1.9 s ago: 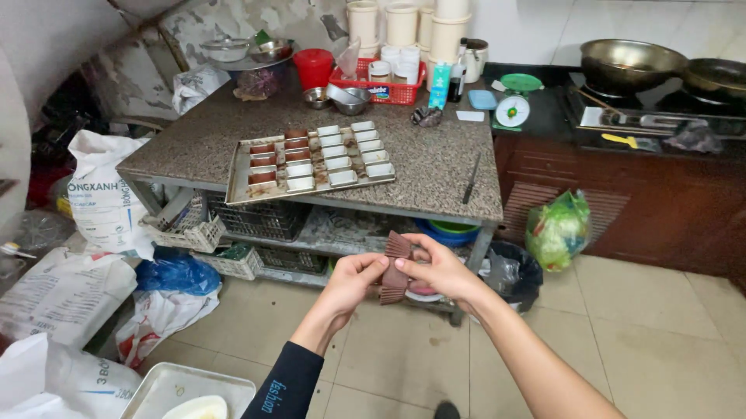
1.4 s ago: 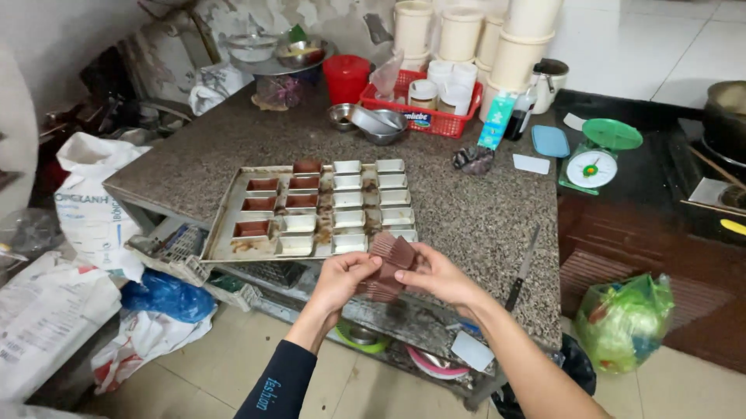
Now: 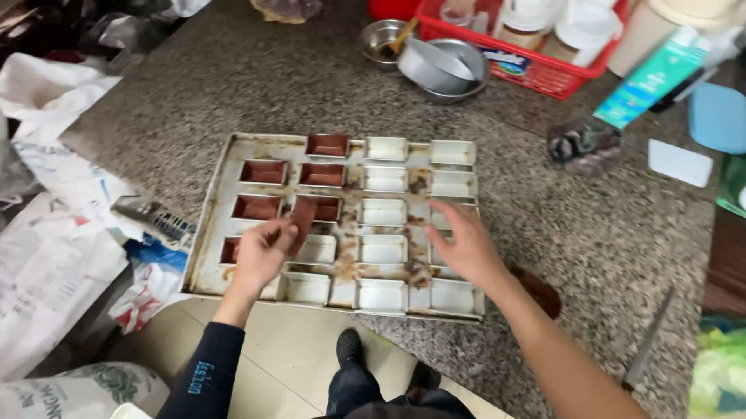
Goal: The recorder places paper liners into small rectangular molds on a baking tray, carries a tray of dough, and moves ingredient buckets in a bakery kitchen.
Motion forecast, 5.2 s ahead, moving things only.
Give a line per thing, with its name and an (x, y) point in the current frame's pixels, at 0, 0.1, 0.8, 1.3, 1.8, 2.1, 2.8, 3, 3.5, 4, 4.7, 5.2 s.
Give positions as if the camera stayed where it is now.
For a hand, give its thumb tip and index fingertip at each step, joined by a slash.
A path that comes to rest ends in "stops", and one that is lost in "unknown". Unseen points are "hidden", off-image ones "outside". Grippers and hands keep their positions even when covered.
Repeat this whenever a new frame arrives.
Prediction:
brown paper liner: (301, 223) (307, 229) (311, 231) (320, 235) (322, 240) (321, 241) (318, 240) (319, 240) (317, 239) (319, 239) (312, 233) (320, 233)
left hand: (293, 230)/(293, 225) (300, 251)/(306, 243) (295, 250)/(311, 231) (291, 253)/(306, 242) (299, 250)/(304, 247) (300, 251)/(304, 251) (294, 250)/(293, 253) (295, 248)/(293, 250) (296, 250)/(293, 251) (296, 249)/(294, 250) (280, 238)/(301, 229) (297, 243)/(296, 244)
right hand: (426, 227)/(433, 202) (404, 232)/(402, 210) (338, 236)/(329, 228) (363, 256)/(348, 250) (361, 264)/(345, 254) (358, 262)/(340, 253) (356, 267)/(340, 255) (360, 268)/(339, 255) (360, 264)/(335, 251) (342, 264)/(334, 228) (344, 241)/(329, 236) (350, 256)/(339, 246)

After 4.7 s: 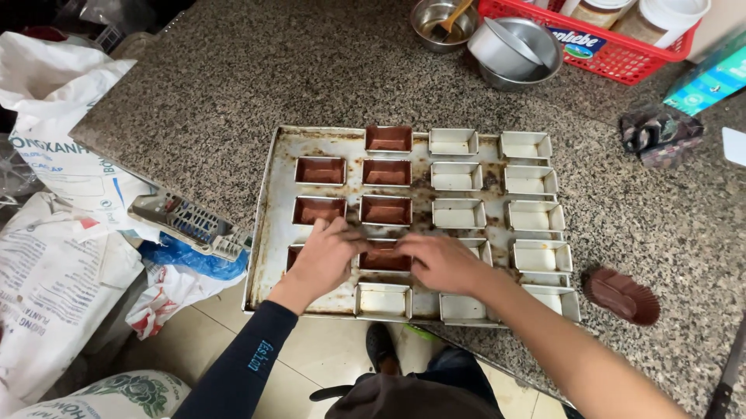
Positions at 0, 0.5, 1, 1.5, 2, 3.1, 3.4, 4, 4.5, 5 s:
stack of brown paper liners: (621, 296) (621, 296) (621, 296) (621, 296) (621, 296) (621, 296) (621, 296) (621, 296) (621, 296) (602, 302)
left hand: (344, 259)/(368, 249) (360, 263)/(357, 264) (358, 266)/(354, 265) (359, 264)/(358, 263) (357, 267)/(354, 266) (361, 279)/(356, 266) (368, 277)/(358, 267) (371, 271)/(383, 251) (510, 260)/(526, 242) (620, 330)/(629, 325)
right hand: (419, 264)/(400, 257) (425, 281)/(409, 268) (424, 283)/(404, 266) (426, 283)/(405, 269) (429, 287)/(403, 269) (406, 270)/(393, 240) (410, 246)/(396, 230) (432, 234)/(415, 221) (590, 231)/(577, 215) (694, 339)/(684, 320)

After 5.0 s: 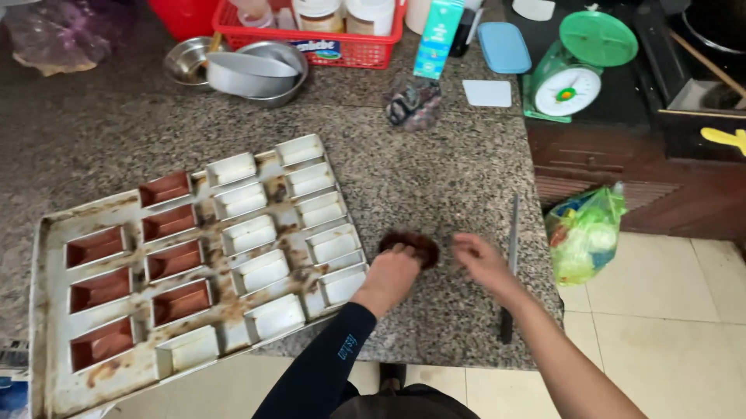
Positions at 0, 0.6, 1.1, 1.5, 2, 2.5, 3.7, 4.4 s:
stack of brown paper liners: (410, 249) (421, 248) (427, 244) (429, 246) (420, 243) stops
brown paper liner: hidden hidden (405, 233) (354, 239) (196, 310) (183, 351) (191, 345) (200, 341)
left hand: (409, 269)/(416, 261) (416, 246)/(425, 249) (397, 234)/(402, 234) (347, 242)/(351, 239) (193, 332)/(192, 320) (190, 387)/(200, 362) (161, 378)/(171, 367) (172, 369)/(184, 361)
right hand: (458, 252)/(454, 238) (429, 245)/(422, 220) (433, 257)/(431, 216) (434, 262)/(446, 225) (307, 274)/(303, 253) (231, 323)/(226, 314) (247, 355)/(214, 350) (247, 354)/(229, 347)

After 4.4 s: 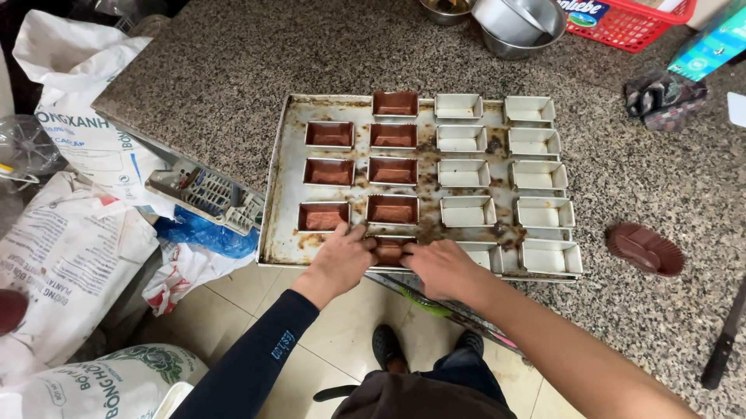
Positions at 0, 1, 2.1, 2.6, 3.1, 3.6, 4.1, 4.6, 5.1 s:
left hand: (363, 262)/(368, 260) (363, 262)/(360, 261) (367, 277)/(362, 264) (360, 276)/(364, 261) (360, 274)/(362, 260) (368, 254)/(369, 251) (368, 254)/(364, 254) (364, 266)/(374, 250) (369, 276)/(367, 256)
right hand: (429, 281)/(411, 267) (437, 285)/(410, 267) (421, 269)/(401, 245) (429, 279)/(414, 264) (437, 280)/(419, 264) (443, 277)/(419, 261) (436, 279)/(411, 260) (440, 279)/(411, 260) (416, 270)/(408, 235)

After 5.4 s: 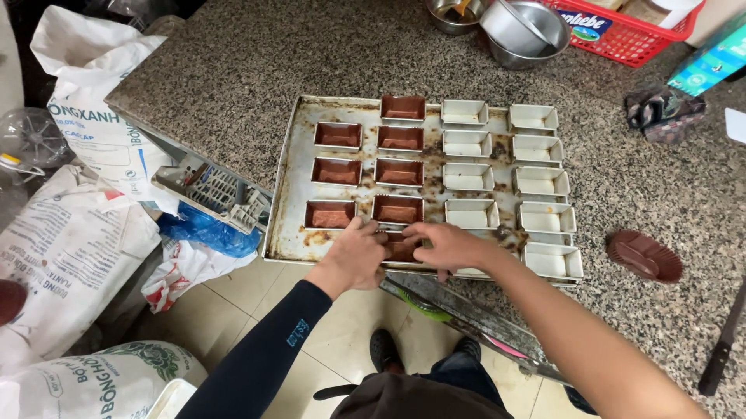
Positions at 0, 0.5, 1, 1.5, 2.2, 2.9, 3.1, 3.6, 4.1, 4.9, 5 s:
large silver tray: (174, 398) (174, 398) (174, 398) (174, 398) outside outside outside outside hidden hidden hidden
left hand: (377, 272)/(380, 254) (313, 260)/(329, 230) outside outside outside outside outside unknown
right hand: (421, 253)/(408, 231) (392, 213)/(376, 205) (211, 396)/(191, 379) outside outside outside outside outside unknown

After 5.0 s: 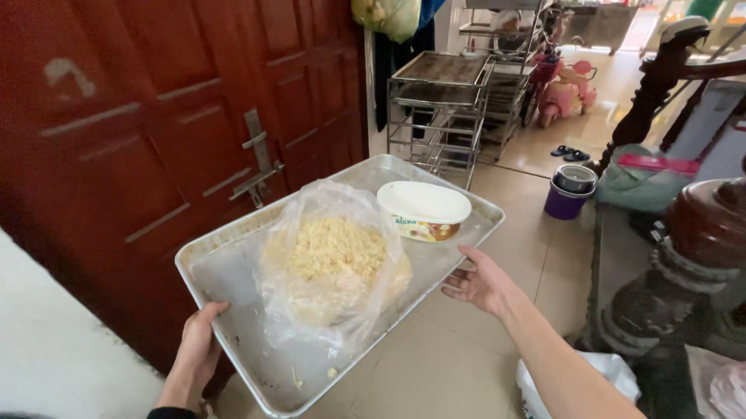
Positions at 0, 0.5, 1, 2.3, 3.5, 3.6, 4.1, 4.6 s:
large silver tray: (340, 271) (357, 209) (374, 161) (400, 116) hidden hidden hidden hidden
plastic bag of yellow dough: (332, 256) (356, 207) (375, 174) hidden hidden hidden hidden hidden
white oval plastic tub: (423, 211) (414, 159) (414, 127) hidden hidden hidden hidden hidden
left hand: (222, 307)/(234, 311) (281, 239)/(285, 242) (323, 198)/(323, 202) unknown
right hand: (461, 251)/(449, 260) (442, 195)/(439, 200) (434, 153)/(434, 159) (465, 95)/(465, 102) (438, 321)/(443, 327) (390, 375)/(395, 380) outside unknown

